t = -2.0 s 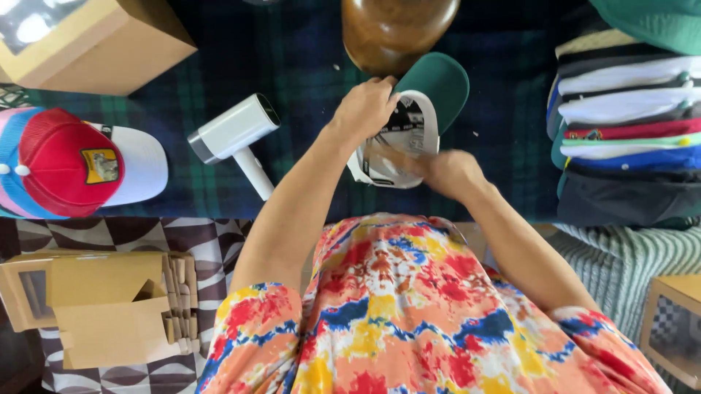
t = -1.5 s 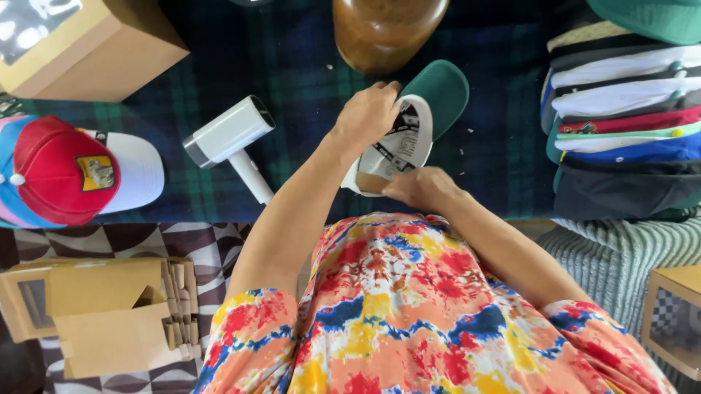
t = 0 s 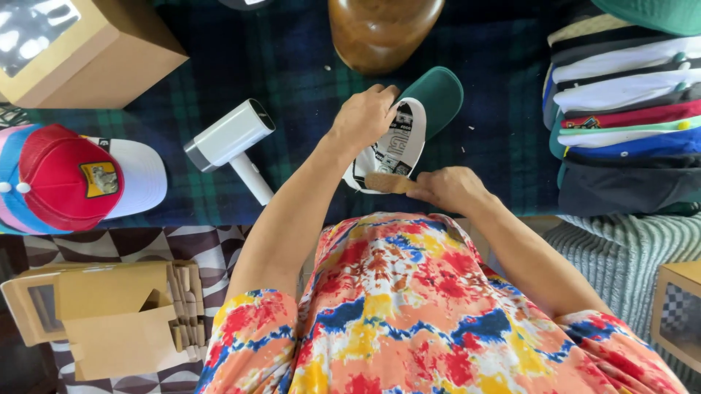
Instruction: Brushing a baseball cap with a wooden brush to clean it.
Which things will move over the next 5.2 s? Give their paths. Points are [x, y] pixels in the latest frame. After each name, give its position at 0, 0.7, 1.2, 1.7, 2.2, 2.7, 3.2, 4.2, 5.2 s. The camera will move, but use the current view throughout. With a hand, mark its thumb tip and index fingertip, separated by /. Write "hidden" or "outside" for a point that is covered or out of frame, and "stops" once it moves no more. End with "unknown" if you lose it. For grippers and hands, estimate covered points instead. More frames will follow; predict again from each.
white baseball cap with green brim: [405, 131] [409, 119] [408, 123] [402, 130] [389, 123] [379, 116] [390, 123] [384, 134] [385, 147]
wooden brush: [396, 184] [402, 141] [397, 171] [390, 186] [391, 127] [410, 159] [431, 135] [411, 124] [393, 166]
left hand: [396, 105]/[399, 94] [399, 100]/[397, 90] [397, 103]/[398, 93] [379, 98]/[378, 96] [369, 102]/[359, 105] [339, 109]/[340, 110] [343, 146]/[329, 122] [350, 179]/[345, 176] [356, 183]/[346, 173]
right hand: [412, 182]/[427, 180] [402, 171]/[412, 165] [425, 179]/[435, 177] [411, 185]/[421, 183] [409, 165]/[417, 161] [435, 181]/[444, 179] [441, 158]/[451, 152] [417, 152]/[432, 152] [410, 175]/[423, 170]

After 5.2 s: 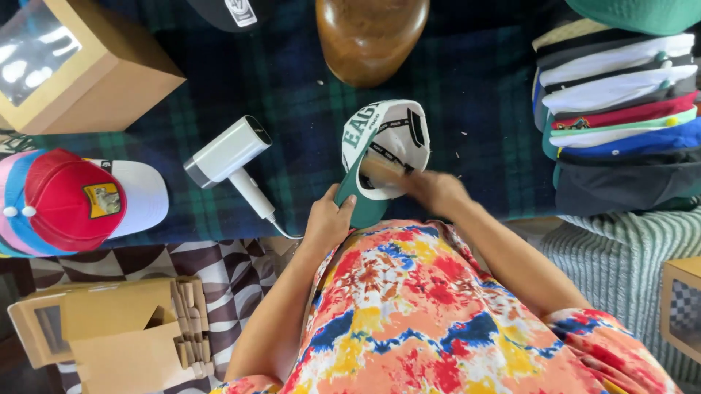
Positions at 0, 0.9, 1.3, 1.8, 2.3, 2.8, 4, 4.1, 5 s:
white baseball cap with green brim: [381, 155] [388, 151] [391, 154] [389, 143] [383, 133] [387, 131] [392, 129] [389, 135] [389, 143]
wooden brush: [390, 173] [405, 170] [433, 137] [426, 118] [402, 119] [381, 167] [382, 165] [412, 152] [374, 153]
left hand: [354, 192]/[344, 182] [357, 186]/[351, 179] [356, 188]/[347, 179] [355, 189]/[342, 179] [365, 181]/[360, 177] [369, 185]/[363, 180] [380, 184]/[373, 180] [379, 184]/[371, 179] [366, 187]/[356, 177]
right hand: [407, 181]/[420, 175] [426, 187]/[436, 183] [431, 163]/[446, 165] [432, 146]/[449, 141] [416, 146]/[423, 128] [400, 181]/[393, 165] [406, 181]/[402, 169] [432, 171]/[430, 165] [399, 162]/[405, 160]

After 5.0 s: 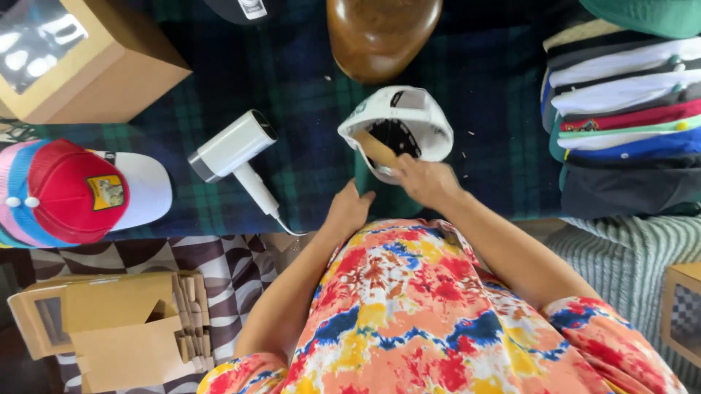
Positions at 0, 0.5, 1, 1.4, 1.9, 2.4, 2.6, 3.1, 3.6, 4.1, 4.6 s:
white baseball cap with green brim: [394, 142] [389, 143] [393, 132] [391, 139] [389, 135] [388, 133] [387, 134] [392, 127] [392, 125] [392, 127] [391, 134]
wooden brush: [379, 152] [421, 121] [413, 126] [395, 149] [421, 144] [392, 160] [416, 128] [398, 182] [389, 149] [410, 127] [388, 183]
left hand: [371, 186]/[360, 176] [345, 162]/[338, 165] [367, 182]/[349, 166] [356, 182]/[349, 170] [347, 164]/[337, 150] [347, 159]/[338, 141] [344, 145]/[337, 126] [363, 100]/[356, 89] [370, 107]/[365, 97] [372, 110]/[368, 104] [374, 107]/[371, 101]
right hand: [404, 161]/[410, 159] [423, 155]/[433, 155] [416, 158]/[424, 156] [413, 164]/[419, 158] [425, 172]/[434, 165] [413, 174]/[425, 173] [433, 154]/[446, 151] [414, 183]/[421, 175] [423, 171]/[411, 161] [409, 164]/[420, 157] [416, 190]/[425, 185]

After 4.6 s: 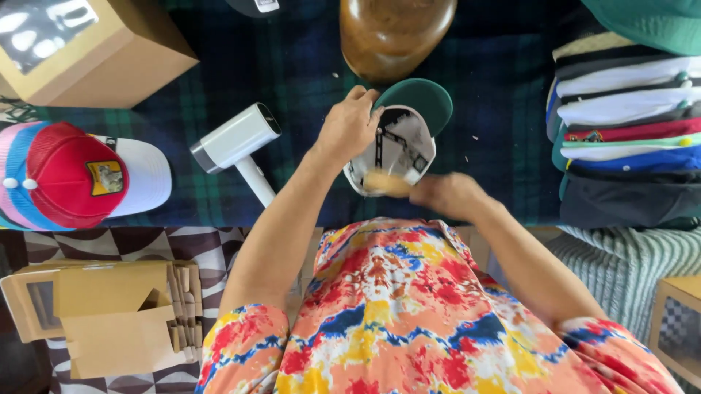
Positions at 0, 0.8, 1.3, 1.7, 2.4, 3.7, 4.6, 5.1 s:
white baseball cap with green brim: [399, 136] [422, 137] [410, 134] [404, 137] [409, 131] [385, 135] [401, 136] [400, 141]
wooden brush: [392, 185] [417, 185] [420, 157] [385, 189] [434, 140] [408, 158] [399, 133] [431, 140]
left hand: [384, 108]/[380, 102] [404, 120]/[406, 108] [397, 112]/[394, 99] [392, 99]/[382, 85] [391, 111]/[385, 105] [352, 172]/[348, 166] [373, 187]/[367, 176] [374, 187]/[364, 178]
right hand: [419, 193]/[428, 189] [435, 189]/[450, 186] [432, 180]/[443, 177] [404, 181]/[422, 185] [433, 171]/[446, 170] [422, 186]/[431, 178] [415, 170]/[418, 157] [441, 167]/[445, 167]

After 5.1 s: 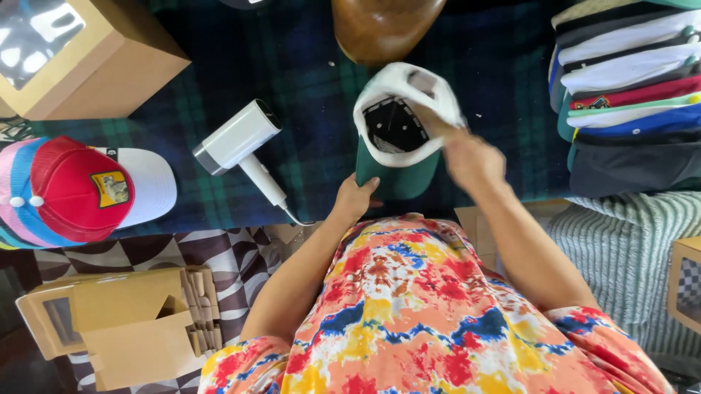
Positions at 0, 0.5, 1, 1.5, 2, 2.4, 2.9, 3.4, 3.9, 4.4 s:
white baseball cap with green brim: [403, 128] [418, 140] [420, 143] [418, 145] [424, 129] [388, 125] [395, 115] [379, 117] [388, 122] [409, 126]
wooden brush: [435, 124] [401, 156] [387, 118] [383, 121] [384, 177] [421, 143] [404, 149] [421, 143] [430, 154] [381, 143]
left hand: [381, 176]/[369, 169] [373, 173]/[361, 147] [376, 183]/[369, 166] [380, 178]/[375, 166] [374, 176]/[368, 163] [368, 188]/[350, 165] [360, 149]/[359, 158] [358, 159]/[367, 174] [384, 177]/[382, 182] [396, 182]/[391, 184]
right hand: [447, 150]/[451, 150] [419, 173]/[430, 182] [399, 168]/[415, 170] [406, 141]/[416, 144] [415, 160]/[418, 160] [437, 157]/[463, 157] [418, 161]/[443, 168] [443, 163]/[447, 169] [449, 160]/[455, 145] [404, 154]/[404, 137]

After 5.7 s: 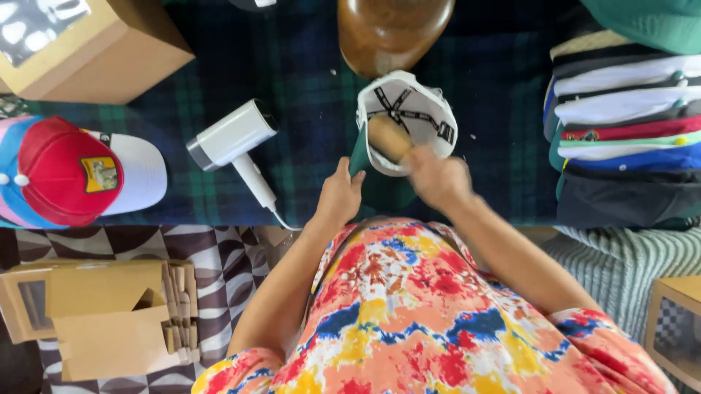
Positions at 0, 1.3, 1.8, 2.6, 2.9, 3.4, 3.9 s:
white baseball cap with green brim: [401, 136] [393, 138] [404, 136] [390, 140] [373, 120] [390, 129] [402, 116]
wooden brush: [393, 142] [385, 157] [449, 126] [425, 149] [404, 163] [391, 134] [387, 155]
left hand: [359, 171]/[351, 162] [347, 168]/[336, 157] [350, 166]/[343, 157] [345, 138]/[343, 119] [345, 124]/[330, 110] [362, 111]/[358, 106] [386, 96]/[382, 90]
right hand: [422, 159]/[427, 155] [407, 174]/[416, 175] [441, 156]/[454, 159] [438, 164]/[454, 168] [419, 177]/[432, 170] [412, 167]/[420, 160] [402, 175]/[402, 164]

